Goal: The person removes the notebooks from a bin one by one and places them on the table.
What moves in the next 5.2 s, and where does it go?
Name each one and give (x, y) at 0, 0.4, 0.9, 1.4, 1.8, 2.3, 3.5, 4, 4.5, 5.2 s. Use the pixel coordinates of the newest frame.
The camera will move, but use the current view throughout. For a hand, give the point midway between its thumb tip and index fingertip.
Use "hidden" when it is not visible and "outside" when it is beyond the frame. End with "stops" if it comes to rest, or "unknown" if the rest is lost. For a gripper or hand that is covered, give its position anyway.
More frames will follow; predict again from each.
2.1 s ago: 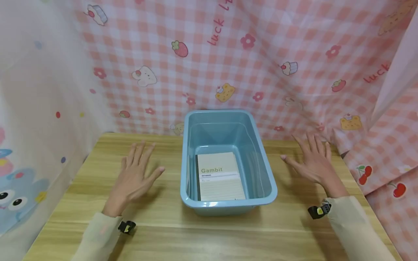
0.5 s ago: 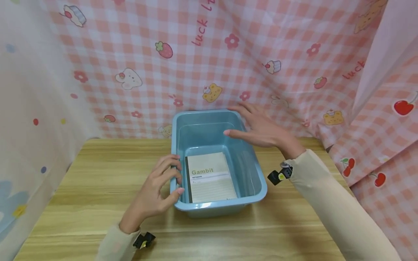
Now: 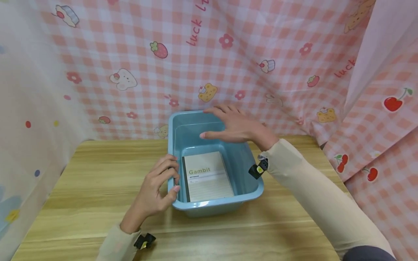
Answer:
cream Gambit notebook: (207, 177) (207, 177) (207, 177) (207, 177) (207, 177) (206, 179) (209, 177) (212, 172) (211, 161) (213, 140)
right hand: (203, 123) (193, 129) (188, 137) (185, 147) (182, 155) (183, 164) (183, 159) (183, 152) (183, 137) (184, 114)

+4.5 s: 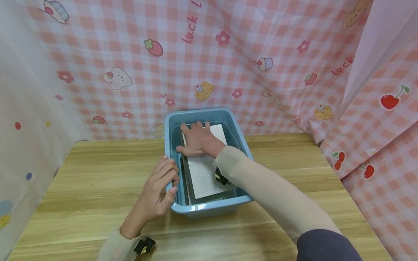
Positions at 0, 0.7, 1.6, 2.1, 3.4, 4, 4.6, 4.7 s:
cream Gambit notebook: (208, 161) (209, 141) (240, 117) (275, 134) (268, 162) stops
right hand: (179, 137) (180, 113) (212, 86) (249, 103) (243, 140) (245, 138) (244, 129) (243, 127)

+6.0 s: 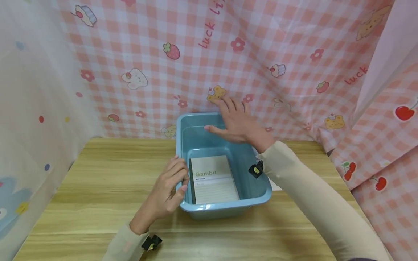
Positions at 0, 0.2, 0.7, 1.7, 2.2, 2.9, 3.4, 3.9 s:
cream Gambit notebook: (214, 180) (214, 180) (214, 180) (213, 181) (215, 182) (218, 180) (217, 176) (221, 157)
right hand: (209, 114) (201, 121) (192, 142) (190, 162) (191, 161) (193, 160) (189, 158) (190, 136)

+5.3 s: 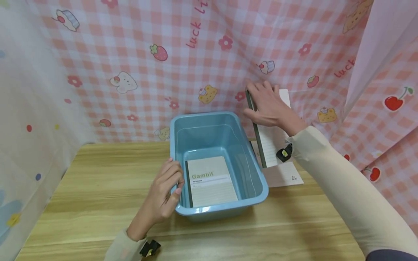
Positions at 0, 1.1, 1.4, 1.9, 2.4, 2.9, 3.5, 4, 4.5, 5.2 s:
cream Gambit notebook: (272, 129) (310, 152) (314, 156) (313, 159) (312, 160) stops
right hand: (245, 104) (282, 127) (284, 134) (280, 141) (279, 141) (274, 142) (267, 135) (259, 127) (249, 118) (211, 113)

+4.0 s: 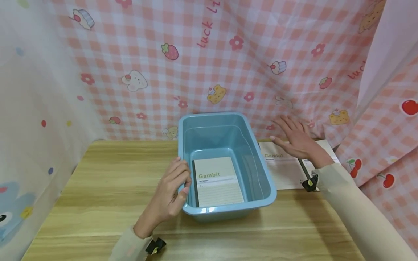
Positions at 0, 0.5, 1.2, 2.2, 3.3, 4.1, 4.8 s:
right hand: (268, 128) (259, 119) (220, 113) (193, 139) (193, 162) stops

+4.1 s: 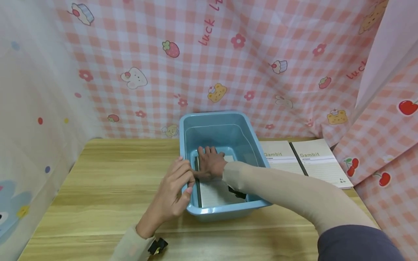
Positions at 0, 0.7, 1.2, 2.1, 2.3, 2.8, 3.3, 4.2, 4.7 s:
cream Gambit notebook: (219, 183) (222, 179) (220, 173) (225, 143) (228, 135) (254, 118) (287, 131) (310, 179) (307, 210)
right hand: (195, 160) (195, 161) (192, 152) (194, 116) (197, 108) (219, 88) (254, 101) (276, 149) (271, 180)

